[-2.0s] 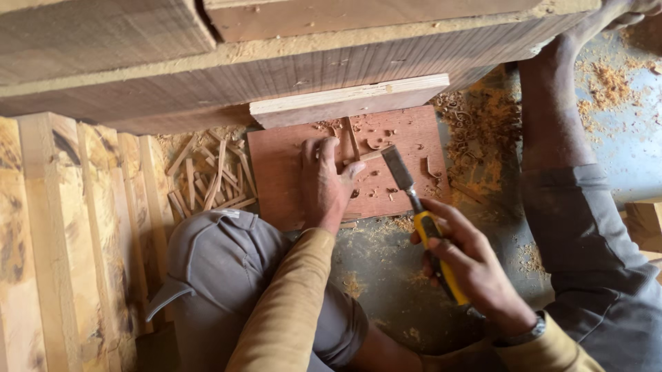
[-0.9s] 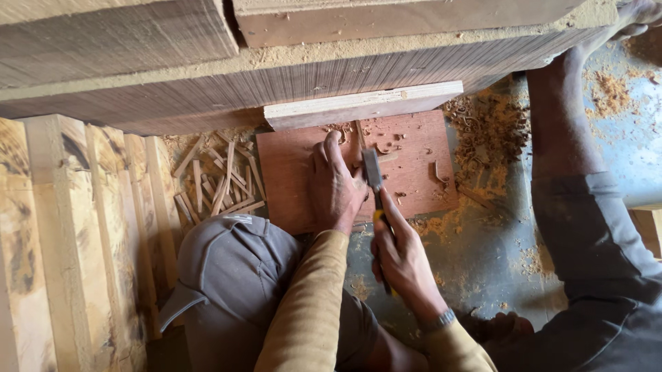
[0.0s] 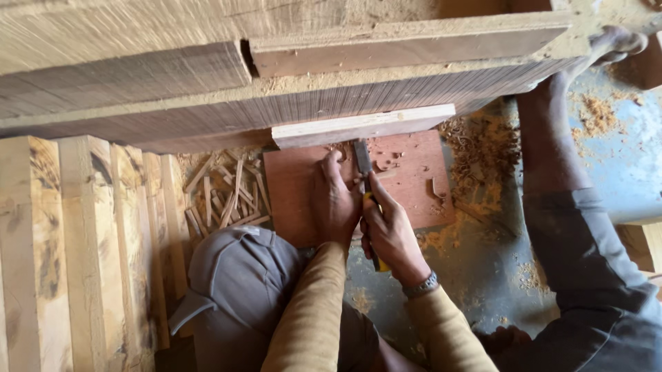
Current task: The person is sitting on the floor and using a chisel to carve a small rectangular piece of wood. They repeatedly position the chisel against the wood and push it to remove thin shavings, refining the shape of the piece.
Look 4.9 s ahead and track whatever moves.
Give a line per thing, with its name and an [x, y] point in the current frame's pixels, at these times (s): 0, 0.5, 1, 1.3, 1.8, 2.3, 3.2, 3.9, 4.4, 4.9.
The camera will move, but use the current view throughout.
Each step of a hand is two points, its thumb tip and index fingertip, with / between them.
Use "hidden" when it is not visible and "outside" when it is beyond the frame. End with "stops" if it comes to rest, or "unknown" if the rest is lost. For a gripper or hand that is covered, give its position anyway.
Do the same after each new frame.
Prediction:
chisel with yellow and black handle: [369, 200] [430, 225] [421, 231] [408, 236] [395, 237] [383, 235] [375, 233] [376, 232] [372, 236] [372, 237]
small thin wooden stick: [354, 153] [356, 154] [362, 153] [365, 155] [367, 155] [368, 155] [364, 156] [363, 155] stops
left hand: [367, 176]/[337, 152] [354, 173]/[350, 162] [363, 178]/[365, 168] [371, 179]/[351, 149] [363, 180]/[344, 146] [371, 176]/[337, 138] [366, 175]/[334, 139] [365, 176]/[332, 142] stops
right hand: [367, 202]/[370, 172] [431, 231]/[436, 195] [421, 235]/[424, 203] [407, 240]/[407, 207] [394, 245]/[396, 209] [381, 241]/[385, 205] [372, 237]/[378, 201] [373, 235]/[378, 202] [374, 242]/[372, 204] [370, 237]/[373, 206]

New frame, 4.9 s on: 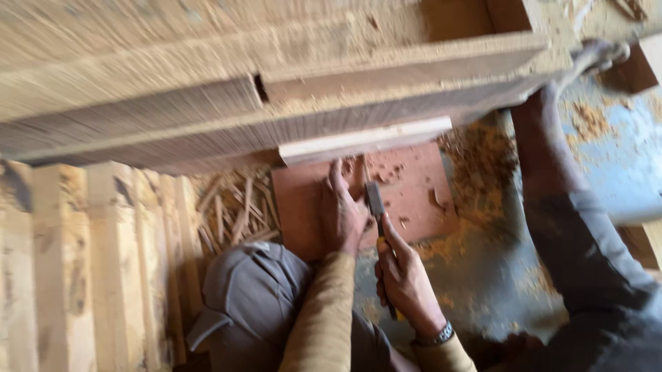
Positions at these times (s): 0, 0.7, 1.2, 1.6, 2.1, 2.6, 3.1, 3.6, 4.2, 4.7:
chisel with yellow and black handle: [383, 245] [382, 238] [383, 237] [389, 243] [383, 239] [383, 229] [381, 237] [390, 219] [444, 255] [411, 259]
small thin wooden stick: [366, 170] [367, 168] [369, 169] [371, 169] [366, 171] [369, 165] [366, 172] [372, 179] [372, 172] [380, 177]
left hand: [373, 187]/[335, 157] [373, 190]/[338, 156] [372, 189]/[335, 157] [377, 190]/[342, 159] [370, 191]/[340, 157] [372, 196]/[340, 162] [374, 192]/[338, 160] [375, 199]/[347, 167] [369, 196]/[373, 182] [381, 197]/[362, 167]
right hand: [381, 246]/[381, 216] [382, 241]/[384, 210] [382, 235]/[386, 200] [388, 244]/[389, 215] [383, 241]/[386, 207] [382, 226]/[386, 193] [384, 239]/[385, 207] [393, 217]/[396, 190] [442, 255]/[446, 221] [410, 261]/[412, 228]

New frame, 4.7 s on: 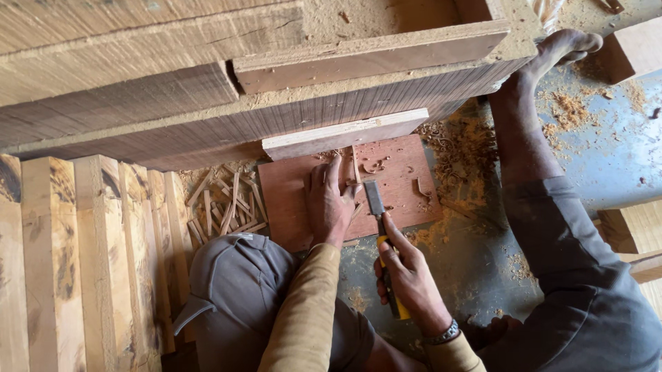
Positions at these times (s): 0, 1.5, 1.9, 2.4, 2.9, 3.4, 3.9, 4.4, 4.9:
chisel with yellow and black handle: [384, 243] [394, 209] [410, 234] [383, 239] [368, 230] [367, 229] [366, 196] [416, 213] [459, 244]
left hand: [359, 185]/[338, 156] [349, 178]/[346, 163] [354, 185]/[357, 174] [360, 182]/[342, 154] [356, 181]/[330, 149] [356, 180]/[328, 146] [359, 181]/[329, 147] [351, 167]/[349, 161] [325, 158]/[319, 146]
right hand: [382, 245]/[386, 214] [394, 203]/[392, 179] [409, 232]/[411, 202] [383, 241]/[386, 212] [361, 231]/[370, 200] [364, 228]/[369, 200] [361, 193]/[366, 169] [415, 209]/[420, 180] [459, 246]/[464, 211]

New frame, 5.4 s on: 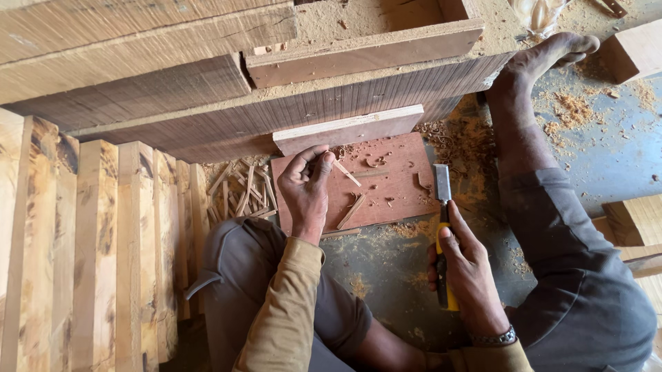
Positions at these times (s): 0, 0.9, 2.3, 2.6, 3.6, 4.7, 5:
chisel with yellow and black handle: [445, 230] [587, 218] [569, 222] [546, 221] [495, 226] [379, 221] [377, 221]
small thin wooden stick: [344, 172] [356, 202] [393, 263] stops
small thin wooden stick: [340, 234] hidden [445, 180] [400, 167] [359, 151] stops
left hand: [330, 156]/[325, 146] [360, 219]/[347, 211] [427, 186]/[427, 174] [383, 183]/[380, 173] [366, 168]/[354, 157] [364, 172]/[345, 146] [363, 172]/[343, 143]
right hand: [442, 229]/[449, 200] [589, 218]/[620, 189] [576, 222]/[578, 189] [554, 223]/[555, 191] [496, 227]/[507, 199] [373, 236]/[384, 205] [372, 235]/[383, 200]

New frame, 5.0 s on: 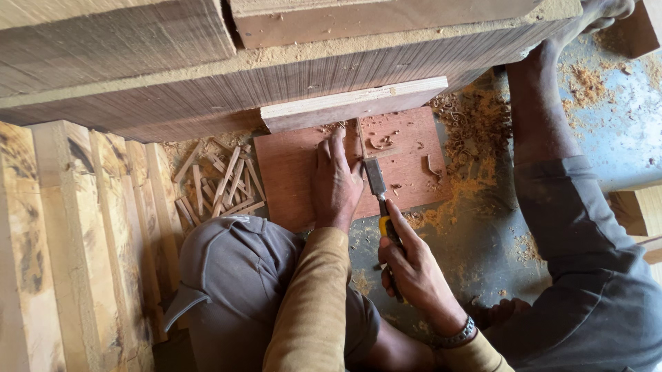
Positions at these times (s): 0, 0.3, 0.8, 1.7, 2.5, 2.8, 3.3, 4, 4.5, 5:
chisel with yellow and black handle: [386, 224] [379, 220] [375, 214] [371, 199] [374, 199] [412, 208] [415, 225] [379, 232] [375, 228] [366, 224]
left hand: [363, 162]/[340, 127] [362, 160]/[338, 125] [359, 160]/[336, 125] [359, 161]/[335, 125] [364, 162]/[330, 130] [367, 163]/[347, 136] [363, 165]/[346, 160] [364, 163]/[333, 136] [359, 162]/[331, 133] [359, 156]/[327, 130]
right hand: [383, 242]/[391, 198] [374, 233]/[383, 192] [374, 227]/[381, 194] [367, 200]/[372, 166] [373, 201]/[370, 171] [412, 212]/[419, 178] [415, 228]/[416, 195] [379, 237]/[381, 205] [375, 233]/[378, 201] [361, 227]/[372, 197]

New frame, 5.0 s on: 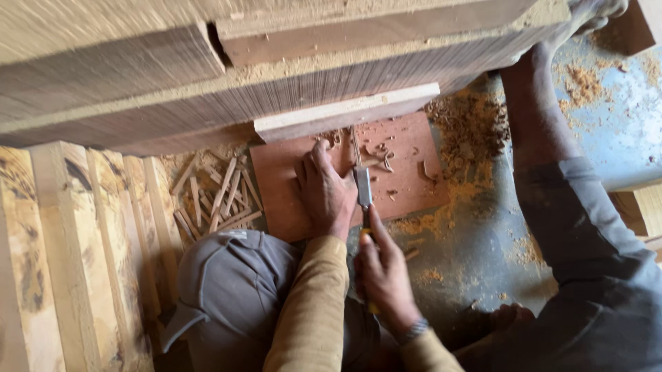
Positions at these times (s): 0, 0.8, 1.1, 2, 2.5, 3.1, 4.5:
chisel with yellow and black handle: [366, 235] [379, 239] [372, 232] [369, 208] [411, 203] [400, 240] [368, 200]
left hand: [357, 167]/[325, 143] [362, 172]/[329, 141] [361, 168]/[328, 144] [360, 171]/[327, 142] [355, 174]/[344, 158] [369, 174]/[344, 166] [361, 170]/[335, 149]
right hand: [361, 239]/[371, 208] [377, 242]/[380, 209] [370, 232]/[374, 202] [367, 208]/[368, 179] [418, 204]/[406, 178] [398, 244]/[400, 211] [366, 199]/[369, 174]

